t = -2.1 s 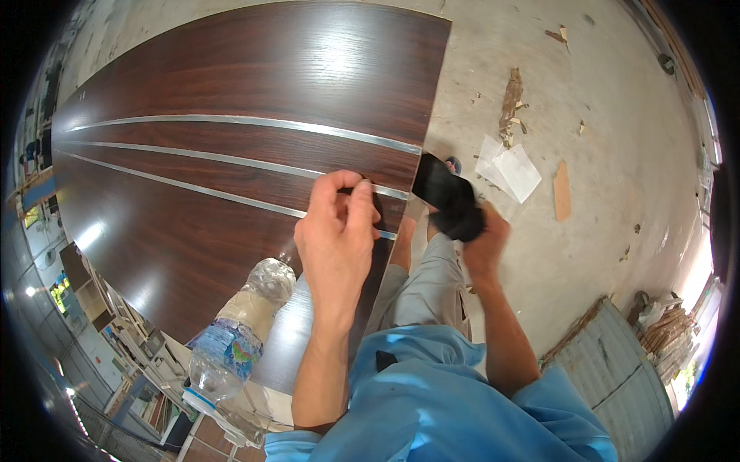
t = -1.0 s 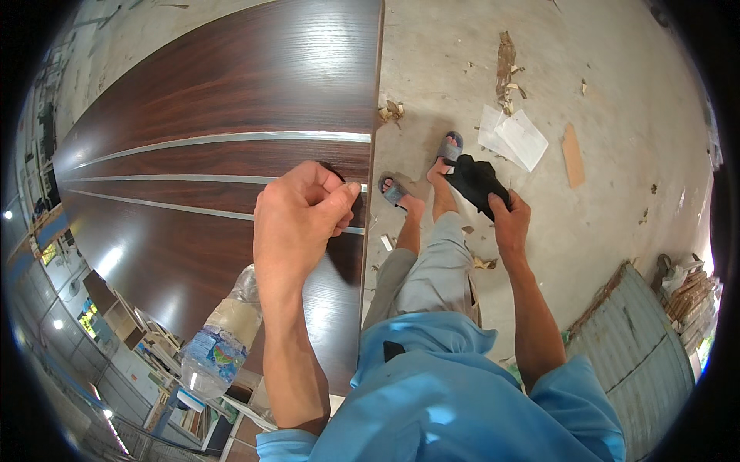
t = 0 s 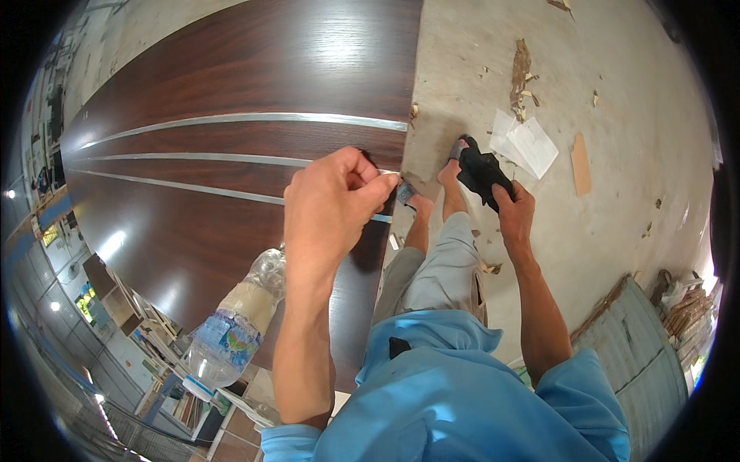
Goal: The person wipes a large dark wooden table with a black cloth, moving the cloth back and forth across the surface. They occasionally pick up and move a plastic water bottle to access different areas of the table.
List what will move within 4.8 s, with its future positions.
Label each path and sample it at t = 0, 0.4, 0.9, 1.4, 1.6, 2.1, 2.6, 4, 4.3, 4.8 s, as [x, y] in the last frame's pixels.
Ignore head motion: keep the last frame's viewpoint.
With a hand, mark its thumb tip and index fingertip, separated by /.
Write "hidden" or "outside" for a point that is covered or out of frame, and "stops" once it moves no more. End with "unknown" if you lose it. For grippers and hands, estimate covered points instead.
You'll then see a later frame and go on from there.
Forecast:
black cloth: [483, 173] [491, 173] [440, 127] [432, 217] [428, 247] [466, 252] [479, 201] [469, 228] [449, 238] [430, 255]
flat metal scraper blade: hidden [536, 179] [294, 196] [357, 166] [441, 232] [508, 126] [508, 105] [428, 228] [484, 204] [386, 191]
left hand: [388, 175]/[370, 190] [346, 165]/[311, 143] [377, 296]/[378, 281] [378, 293]/[376, 278] [376, 290]/[373, 276] [446, 274]/[417, 270] [494, 212]/[481, 215] [466, 232]/[465, 234] [449, 246]/[439, 248] [425, 260]/[423, 265]
right hand: [495, 186]/[495, 196] [511, 180]/[508, 176] [345, 179]/[339, 173] [391, 172]/[373, 160] [430, 238]/[434, 223] [486, 140]/[476, 151] [485, 135]/[460, 129] [429, 203]/[407, 215] [480, 192]/[471, 202] [399, 190]/[380, 182]

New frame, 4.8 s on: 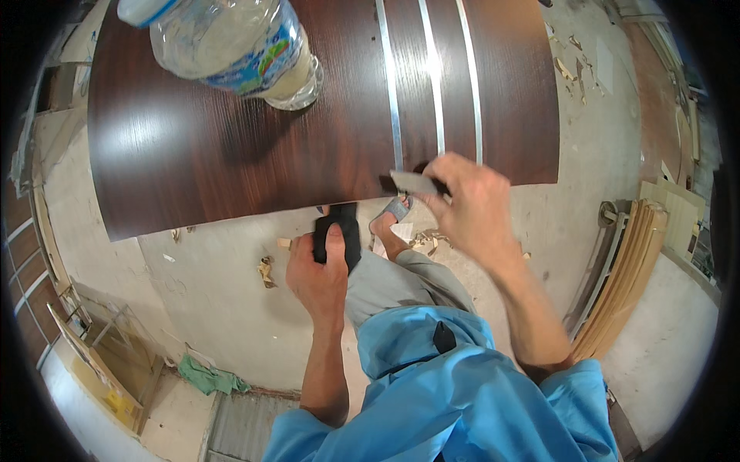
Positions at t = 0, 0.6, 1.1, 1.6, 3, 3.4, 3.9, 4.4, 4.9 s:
black cloth: [339, 234] [379, 227] [373, 219] [379, 225] [409, 126] outside [455, 152] outside [563, 236]
flat metal scraper blade: [417, 182] [392, 168] [389, 170] [378, 170] [532, 112] [547, 115] [563, 111] [566, 119] [561, 119]
left hand: [334, 233]/[322, 232] [381, 207]/[377, 208] [375, 209]/[375, 213] [386, 211]/[384, 214] [449, 196]/[444, 148] outside [465, 157]/[467, 133] outside [579, 188]/[561, 174]
right hand: [422, 193]/[426, 176] [419, 179]/[427, 161] [416, 182]/[421, 158] [414, 181]/[416, 156] [518, 95]/[529, 124] [529, 95]/[525, 120] [558, 91]/[529, 117] [557, 99]/[527, 121] [557, 113]/[522, 109]

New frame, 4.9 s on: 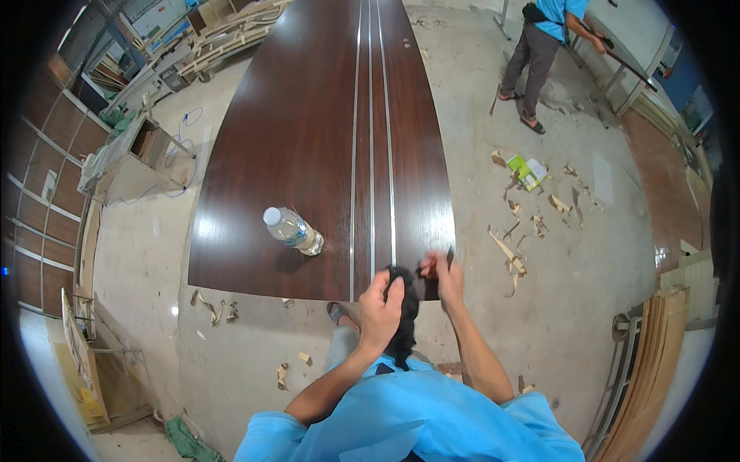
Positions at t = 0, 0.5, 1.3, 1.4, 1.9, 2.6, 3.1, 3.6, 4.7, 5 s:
black cloth: [401, 310] [457, 245] [391, 147] [395, 117] [411, 205] [409, 156] [406, 139] [378, 113] [197, 232] [240, 270]
clear plastic water bottle: [294, 231] [294, 231] [320, 200] [329, 187] [354, 160] [355, 139] [348, 135] [315, 155] [181, 296] [199, 314]
flat metal scraper blade: [450, 258] [418, 219] [375, 169] [379, 133] [392, 243] [392, 179] [379, 159] [368, 127] [192, 259] [246, 273]
left hand: [401, 285]/[401, 282] [354, 319]/[336, 297] [328, 235]/[310, 205] [335, 223]/[317, 196] [348, 197]/[333, 176] [344, 177]/[334, 154] [335, 171]/[329, 148] [310, 194]/[301, 173] [208, 305]/[195, 308] [227, 319]/[214, 321]
right hand: [439, 255]/[425, 257] [471, 238]/[463, 223] [393, 163]/[375, 146] [396, 130]/[382, 115] [407, 225]/[394, 209] [396, 169]/[390, 154] [395, 157]/[392, 140] [370, 128]/[366, 119] [198, 245]/[195, 241] [248, 299]/[238, 292]

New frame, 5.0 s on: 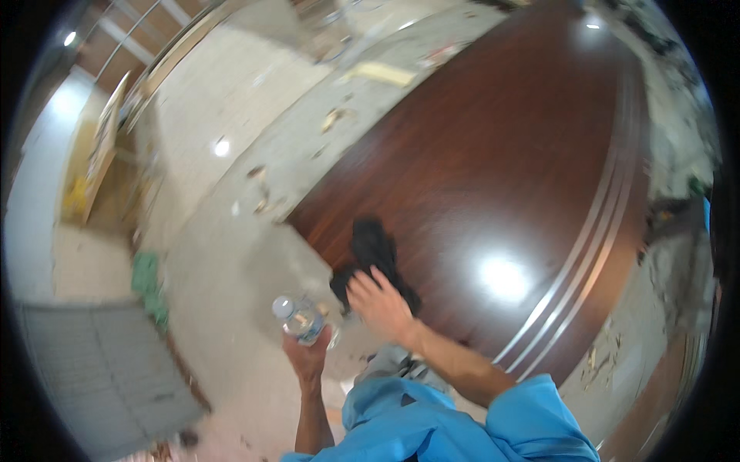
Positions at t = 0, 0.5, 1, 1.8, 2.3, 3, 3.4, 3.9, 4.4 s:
black cloth: [372, 268] [507, 402] [518, 369] [626, 216] [528, 377] [613, 226] [615, 203] [612, 212] [459, 410]
clear plastic water bottle: [301, 320] [412, 284] [445, 252] stops
flat metal scraper blade: [382, 283] [491, 402] [496, 360] [617, 208] [616, 264] [597, 353] [599, 350] [600, 356] [602, 384]
left hand: [325, 327]/[303, 314] [423, 287]/[394, 252] [449, 267]/[430, 234] [478, 346]/[468, 321] [514, 389]/[501, 365] [616, 235]/[615, 220] [613, 216]/[619, 202] [611, 222]/[618, 205] [451, 422]/[469, 412]
right hand: [361, 310]/[352, 290] [490, 405]/[506, 399] [504, 364]/[517, 352] [617, 219]/[621, 208] [555, 353]/[547, 344] [597, 335]/[589, 328] [600, 335]/[587, 326] [604, 340]/[591, 330] [602, 374]/[595, 365]

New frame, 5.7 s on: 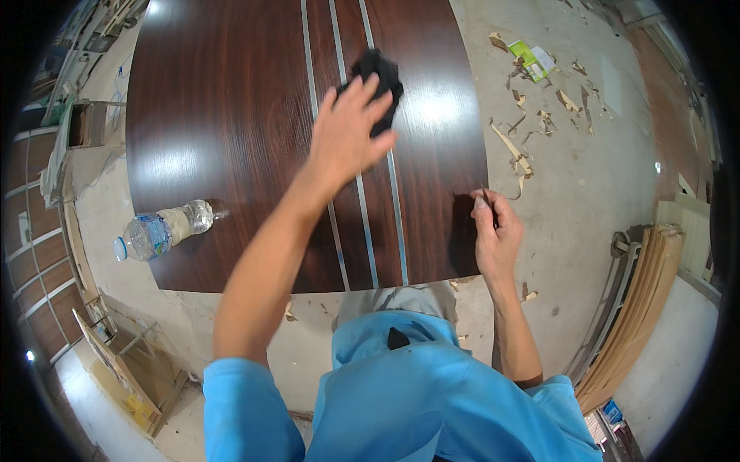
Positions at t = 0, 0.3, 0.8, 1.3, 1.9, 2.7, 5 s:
black cloth: [375, 90] [358, 150] [345, 141] [348, 142] [347, 94] [356, 109] [359, 116]
flat metal scraper blade: [487, 201] [479, 170] [473, 175] [476, 171] [406, 156] [397, 153] [398, 153]
left hand: [390, 140]/[387, 102] [386, 196]/[371, 152] [383, 180]/[353, 130] [379, 174]/[351, 127] [374, 116]/[361, 88] [370, 116]/[357, 87] [370, 119]/[354, 91]
right hand: [480, 199]/[475, 195] [471, 173]/[466, 172] [467, 177]/[465, 174] [470, 176]/[466, 175] [428, 167]/[418, 158] [409, 156]/[403, 150] [410, 153]/[412, 153]

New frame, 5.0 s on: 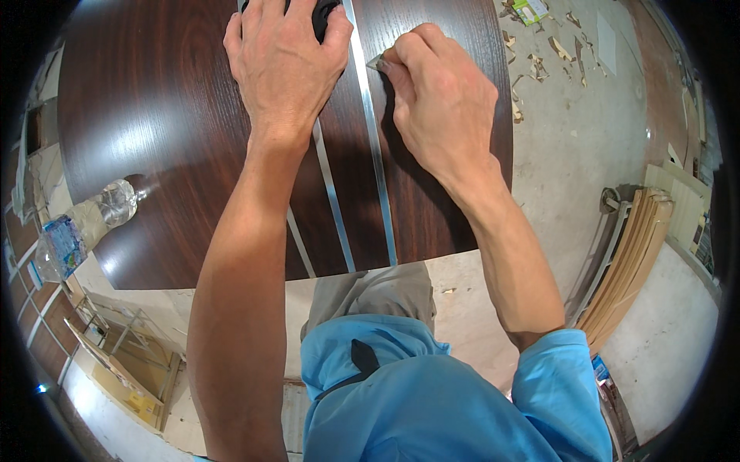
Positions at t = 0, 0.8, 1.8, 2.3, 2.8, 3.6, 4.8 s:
black cloth: [312, 14] [310, 7] [308, 5] [307, 3] outside [283, 45] [341, 53]
flat metal scraper blade: [377, 64] [383, 94] [383, 93] [387, 115] [400, 135] [424, 73] [442, 77]
left hand: [330, 16]/outside [329, 13]/outside [336, 9]/outside [335, 11]/outside [361, 54]/[363, 10] [318, 58]/[297, 22] [350, 50]/[339, 41]
right hand: [396, 63]/[400, 62] [398, 98]/[402, 93] [401, 97]/[401, 94] [401, 117]/[406, 113] [422, 138]/[423, 126] [435, 81]/[434, 70] [444, 84]/[454, 75]

